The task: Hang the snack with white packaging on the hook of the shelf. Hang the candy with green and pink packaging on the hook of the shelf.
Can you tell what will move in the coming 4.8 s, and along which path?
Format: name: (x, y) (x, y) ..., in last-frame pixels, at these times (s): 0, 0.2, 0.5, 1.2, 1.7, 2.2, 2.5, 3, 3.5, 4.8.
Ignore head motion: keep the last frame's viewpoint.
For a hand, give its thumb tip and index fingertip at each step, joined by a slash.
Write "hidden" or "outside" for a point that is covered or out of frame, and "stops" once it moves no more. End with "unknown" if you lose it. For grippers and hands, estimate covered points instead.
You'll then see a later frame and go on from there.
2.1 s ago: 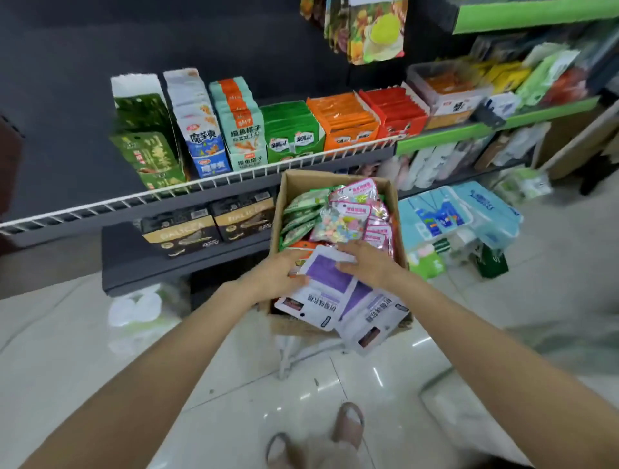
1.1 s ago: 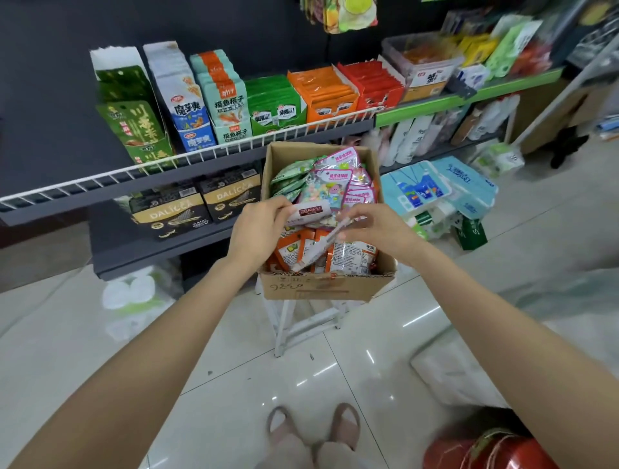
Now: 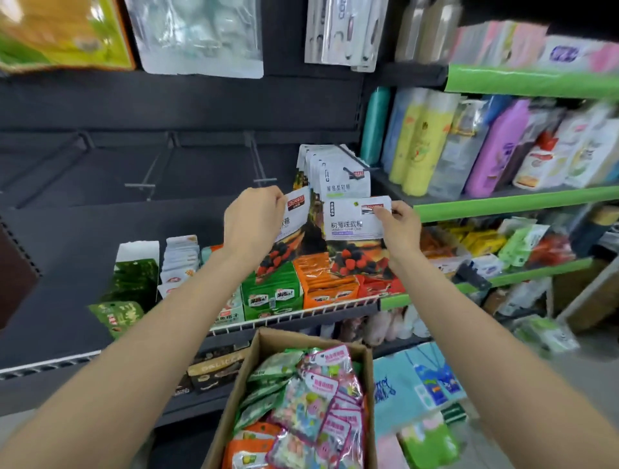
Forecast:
white berry gummy pouch: (356, 237) (357, 212) (359, 207) (349, 198) (350, 169) hidden hidden hidden hidden hidden
white berry gummy pouch: (285, 232) (295, 217) (306, 216) (316, 220) (358, 224) (354, 214) (345, 209) (344, 203) (354, 202) (354, 202)
left hand: (276, 192)/(279, 199) (286, 183)/(287, 188) (295, 177)/(297, 181) (324, 176)/(319, 185) (355, 177)/(354, 184) (338, 171)/(337, 175) (333, 185)/(337, 164) (331, 188)/(330, 157) (281, 312)/(278, 315) (257, 357)/(264, 353)
right hand: (375, 207)/(375, 210) (374, 184)/(375, 188) (377, 179)/(375, 186) (359, 176)/(368, 170) (372, 185)/(367, 188) (368, 178)/(373, 182) (362, 189)/(368, 169) (360, 198)/(367, 170) (316, 331)/(314, 318) (339, 325)/(336, 331)

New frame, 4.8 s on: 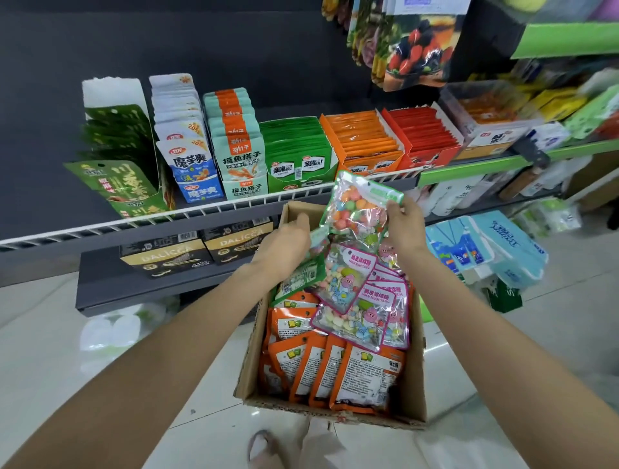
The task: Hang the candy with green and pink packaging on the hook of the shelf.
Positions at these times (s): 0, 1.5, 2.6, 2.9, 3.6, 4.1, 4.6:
green candy bag: (360, 208) (385, 142) (315, 5) outside outside outside outside
green candy bag: (315, 242) (300, 160) (240, 16) outside outside (298, 69) (328, 18)
left hand: (293, 235)/(300, 231) (298, 104)/(291, 109) outside outside outside (289, 14)/(271, 10) outside
right hand: (393, 201)/(386, 208) (418, 102)/(420, 119) outside outside outside (315, 23)/(313, 31) outside

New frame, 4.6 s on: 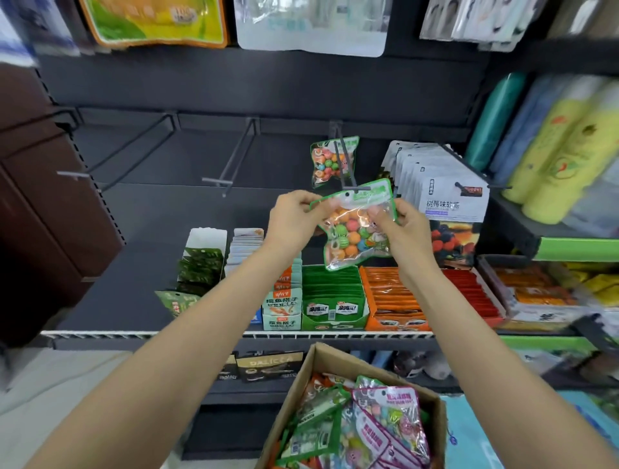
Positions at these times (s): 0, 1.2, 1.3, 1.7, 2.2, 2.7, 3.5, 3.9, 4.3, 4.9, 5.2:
green candy bag: (358, 225) (339, 200) (337, 189) (335, 160) stops
green candy bag: hidden hidden hidden hidden hidden (352, 403) (349, 372) (385, 305) (390, 265) (357, 228) (354, 222)
green candy bag: hidden hidden hidden hidden hidden (316, 440) (324, 370) (335, 304) (349, 284) (306, 237) (307, 230)
left hand: (336, 201)/(329, 209) (313, 190)/(325, 162) (315, 182)/(324, 157) (331, 149)/(324, 149) (327, 229)/(328, 224) (348, 428)/(338, 396) (310, 346)/(296, 363) (320, 274)/(311, 286) (343, 254)/(332, 263) (286, 204)/(286, 212) (284, 202)/(285, 216)
right hand: (369, 205)/(368, 202) (348, 197)/(359, 158) (343, 189)/(350, 159) (341, 144)/(359, 139) (360, 232)/(354, 217) (354, 407)/(352, 379) (355, 356)/(359, 369) (400, 273)/(408, 293) (391, 244)/(392, 259) (384, 202)/(382, 218) (381, 196)/(376, 207)

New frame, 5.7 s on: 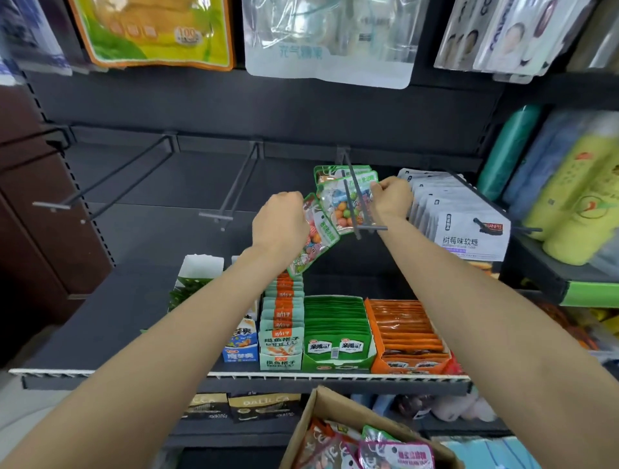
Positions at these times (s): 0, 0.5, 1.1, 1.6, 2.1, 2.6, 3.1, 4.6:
green candy bag: (313, 235) (323, 251) (356, 270) (346, 237) (338, 199) stops
pink candy bag: outside outside outside outside outside outside outside (323, 363)
left hand: (285, 214)/(293, 220) (300, 226)/(295, 238) (334, 237)/(333, 257) (318, 212)/(319, 217) (307, 187)/(317, 190) (315, 206)/(303, 202) (344, 392)/(348, 390) (322, 305)/(327, 301)
right hand: (378, 181)/(374, 194) (371, 205)/(365, 211) (377, 235)/(374, 256) (373, 210)/(369, 209) (369, 177)/(362, 178) (368, 207)/(371, 192) (390, 424)/(382, 409) (376, 330)/(375, 334)

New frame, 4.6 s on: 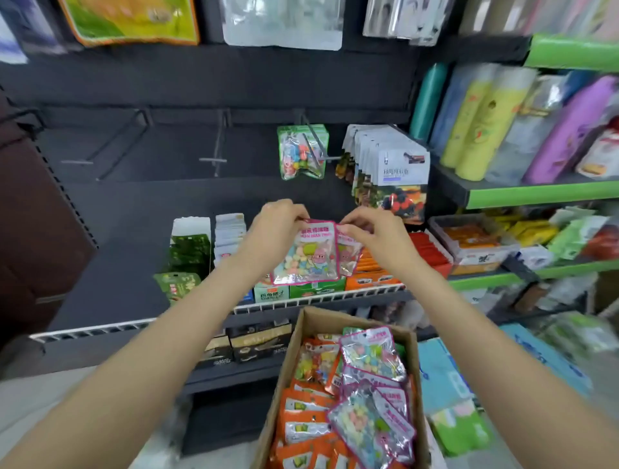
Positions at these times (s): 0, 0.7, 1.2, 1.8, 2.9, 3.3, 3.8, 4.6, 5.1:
pink candy bag: (348, 250) (325, 195) (330, 186) (327, 185) (308, 148) (308, 148) (308, 148) hidden hidden
pink candy bag: (308, 253) (275, 214) (281, 209) (283, 204) (314, 233) (317, 214) (324, 212) (306, 181) (302, 179)
left hand: (302, 216)/(304, 216) (273, 172)/(274, 178) (281, 165)/(281, 169) (281, 159)/(282, 163) (323, 185)/(321, 188) (302, 174)/(298, 177) (303, 168)/(300, 171) (274, 142)/(282, 141) (291, 156)/(282, 147)
right hand: (341, 226)/(340, 229) (335, 165)/(331, 171) (337, 161)/(335, 165) (334, 157)/(333, 154) (327, 180)/(325, 182) (333, 163)/(330, 165) (339, 159)/(333, 159) (328, 134)/(320, 133) (332, 150)/(328, 139)

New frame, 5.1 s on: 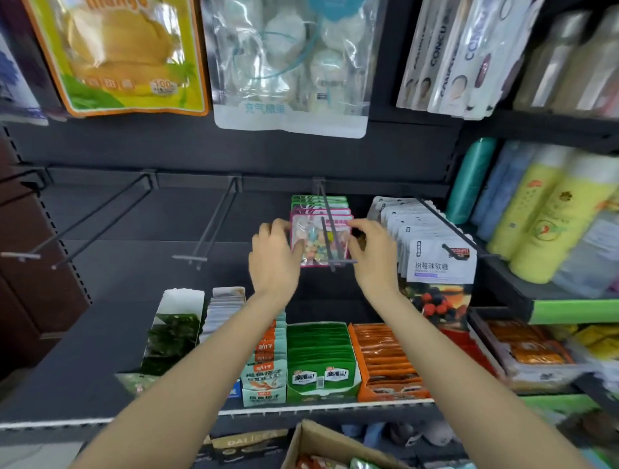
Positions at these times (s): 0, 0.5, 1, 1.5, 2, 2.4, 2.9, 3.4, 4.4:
pink candy bag: (321, 241) (325, 220) (325, 220) (325, 220) (325, 220) (325, 220) (325, 220) (325, 220) hidden
pink candy bag: outside outside outside outside (373, 395) (339, 297) (340, 287) (322, 245) (322, 245)
pink candy bag: hidden outside outside outside (309, 419) (278, 329) (288, 322) (289, 297) (330, 308)
left hand: (300, 241)/(291, 229) (330, 430)/(336, 427) outside outside/(333, 467) (293, 341)/(302, 344) (255, 261)/(265, 264) (269, 260)/(279, 262) (270, 243)/(279, 243) (298, 266)/(303, 270)
right hand: (351, 238)/(347, 223) outside/(382, 437) outside outside (376, 367)/(376, 372) (356, 276)/(356, 278) (357, 267)/(359, 265) (351, 226)/(347, 230) (348, 267)/(349, 273)

